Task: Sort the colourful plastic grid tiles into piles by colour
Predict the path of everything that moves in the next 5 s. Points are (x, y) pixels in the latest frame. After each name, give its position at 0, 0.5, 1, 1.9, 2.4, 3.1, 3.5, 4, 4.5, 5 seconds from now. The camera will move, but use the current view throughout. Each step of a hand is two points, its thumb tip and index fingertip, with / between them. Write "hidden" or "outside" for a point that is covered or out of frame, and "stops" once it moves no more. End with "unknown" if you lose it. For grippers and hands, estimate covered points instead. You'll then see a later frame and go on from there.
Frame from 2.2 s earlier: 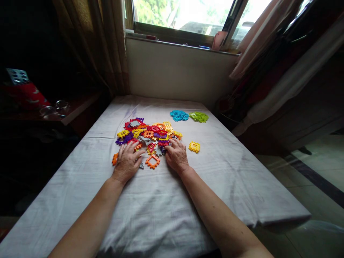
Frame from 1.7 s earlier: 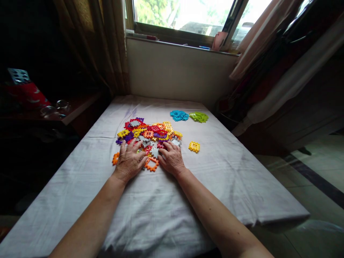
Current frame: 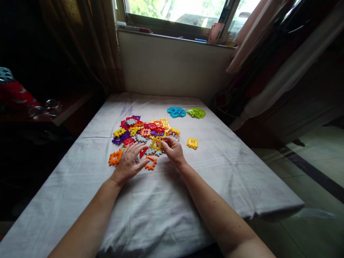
yellow grid tile: (156, 144) (192, 142) (192, 142) (192, 142) hidden hidden hidden hidden hidden hidden
yellow open-centred tile: hidden hidden hidden (161, 138) (195, 139) (196, 138) stops
yellow window tile: (175, 132) (175, 132) (175, 132) (175, 132) (175, 132) (175, 132) (176, 128) (191, 132) stops
left hand: (148, 160)/(147, 146) (147, 159)/(151, 154) (148, 159)/(149, 146) (148, 158)/(148, 148) (147, 158)/(147, 148) (146, 157)/(146, 147) (142, 154)/(141, 144) (104, 129)/(103, 129) unknown
right hand: (161, 141)/(161, 140) (198, 138)/(198, 137) (157, 148)/(156, 147) (164, 139)/(164, 141) (202, 135)/(199, 135) (185, 135)/(185, 131) (180, 131)/(178, 132) (198, 131)/(196, 129) (161, 128)/(161, 126) (149, 139)/(151, 140)

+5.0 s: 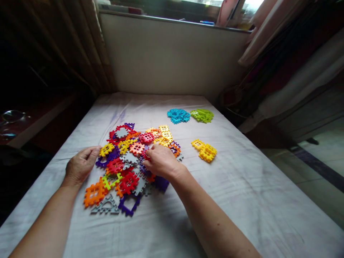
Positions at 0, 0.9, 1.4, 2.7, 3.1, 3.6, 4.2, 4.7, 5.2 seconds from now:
yellow frame tile: hidden (184, 134) (197, 142) hidden hidden hidden hidden hidden hidden
yellow arch tile: (162, 142) (162, 142) (162, 142) (162, 142) (162, 142) (158, 142) (203, 139) hidden hidden
orange frame tile: (174, 149) (174, 149) (174, 149) (174, 149) (174, 149) (174, 149) (174, 149) (173, 149) (159, 160)
right hand: (144, 160)/(147, 159) (184, 139)/(185, 134) (194, 140)/(193, 136) (196, 141)/(201, 137) (197, 140)/(197, 135) (159, 148)/(158, 148) (206, 139)/(203, 139) (177, 143)/(179, 138) (168, 150)/(167, 152)

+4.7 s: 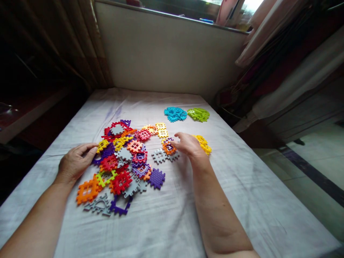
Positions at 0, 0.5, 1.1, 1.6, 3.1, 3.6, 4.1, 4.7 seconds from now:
yellow grid tile: (163, 133) (163, 133) (165, 144) (196, 135) hidden hidden hidden hidden
yellow window tile: hidden hidden (163, 133) (163, 133) (194, 133) hidden hidden hidden
orange frame tile: (169, 147) (154, 159) stops
right hand: (173, 141)/(175, 136) (164, 148)/(162, 150) (169, 147)/(169, 141) (199, 133)/(198, 132) (192, 134)/(194, 132) (155, 131)/(155, 127) (152, 140)/(155, 143) (164, 131)/(165, 126)

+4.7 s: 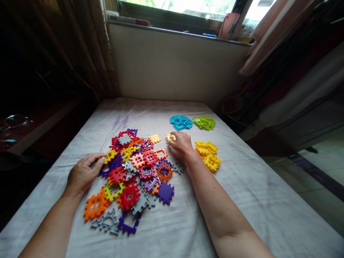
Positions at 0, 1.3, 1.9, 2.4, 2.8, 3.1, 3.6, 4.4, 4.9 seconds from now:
yellow window tile: (170, 138) (203, 148) hidden hidden hidden hidden hidden hidden hidden
solid yellow tile: (155, 138) (155, 140) (197, 144) (210, 148) (210, 149) (210, 149) (210, 149) hidden hidden
red frame tile: (147, 144) (149, 144) (185, 147) (185, 147) (183, 147) (173, 150) (169, 152) stops
yellow lattice tile: (132, 150) (132, 150) (132, 150) (132, 150) (132, 150) (132, 150) (132, 150) (195, 142) (200, 147)
left hand: (103, 158)/(105, 157) (103, 158)/(106, 157) (103, 158)/(105, 158) (104, 158)/(106, 157) (104, 158)/(105, 157) (104, 158)/(106, 158) (105, 160)/(107, 157) (109, 161)/(103, 157) (100, 155)/(98, 154)
right hand: (171, 140)/(171, 135) (157, 145)/(152, 138) (194, 144)/(196, 140) (208, 151)/(212, 146) (182, 150)/(183, 149) (171, 154)/(172, 157) (142, 149)/(143, 146) (199, 144)/(197, 145) (203, 144)/(201, 144)

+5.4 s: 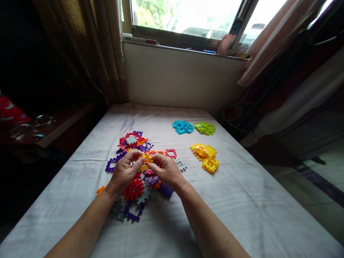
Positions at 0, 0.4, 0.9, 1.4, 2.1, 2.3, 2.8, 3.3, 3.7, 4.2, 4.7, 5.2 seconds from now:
yellow grid tile: (146, 161) (205, 149) (205, 153) hidden hidden hidden hidden hidden hidden hidden hidden hidden
yellow arch tile: (132, 152) (132, 152) (132, 151) (127, 143) (193, 158) (195, 158) hidden hidden hidden hidden hidden hidden
pile of yellow tiles: (206, 157) (206, 157) (206, 157) (206, 157) (206, 157) (204, 153) (212, 150) (224, 144) (223, 147) stops
solid purple tile: (166, 190) (166, 190) (166, 190) (166, 190) (166, 190) (166, 190) (166, 190) (166, 190) (166, 190) (166, 190) (158, 177) (156, 178)
orange frame tile: (166, 169) (166, 169) (166, 169) (166, 169) (166, 169) (166, 169) (166, 169) (166, 169) (166, 169) (166, 169) (162, 164) (160, 162)
left hand: (143, 157)/(142, 155) (133, 158)/(133, 158) (128, 159)/(129, 157) (134, 149)/(130, 151) (194, 160)/(193, 156) (168, 156)/(169, 152) (112, 160)/(111, 154) (109, 160)/(107, 156) (110, 160)/(111, 156) (119, 164)/(119, 159) (145, 182)/(142, 167) (127, 170)/(124, 162)
right hand: (147, 164)/(145, 162) (202, 151)/(201, 148) (211, 149)/(211, 148) (217, 143)/(215, 143) (214, 145)/(212, 144) (195, 150)/(197, 144) (197, 149)/(199, 145) (210, 141)/(212, 139) (208, 142)/(209, 137) (168, 173)/(171, 157) (154, 177)/(159, 159) (161, 175)/(163, 171)

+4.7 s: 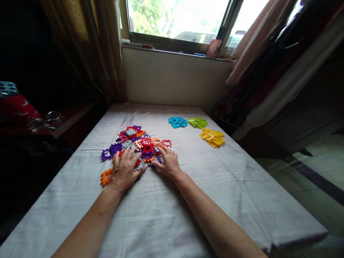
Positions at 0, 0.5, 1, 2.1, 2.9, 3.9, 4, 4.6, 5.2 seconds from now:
solid purple tile: (156, 161) (154, 162) (170, 157) (184, 152) (184, 152) (184, 152) (184, 152) (184, 152) hidden
purple frame tile: (137, 177) (137, 177) (137, 177) hidden (191, 151) (190, 151) (190, 151) (190, 151) hidden
solid purple tile: hidden hidden hidden hidden hidden hidden hidden (157, 156) (179, 146)
orange arch tile: hidden (147, 159) (147, 159) (147, 159) (147, 159) (147, 159) (149, 160) (147, 172) (147, 172)
left hand: (144, 166)/(141, 154) (129, 156)/(126, 150) (124, 156)/(122, 152) (139, 171)/(140, 168) (139, 167)/(140, 155) (135, 162)/(135, 158) (132, 161)/(131, 159) stops
right hand: (153, 162)/(156, 148) (159, 159)/(160, 158) (169, 162)/(170, 154) (160, 162)/(158, 156) (194, 151)/(194, 148) (156, 158)/(156, 155) (156, 161)/(156, 159) (157, 161)/(156, 154) (176, 151)/(181, 144)

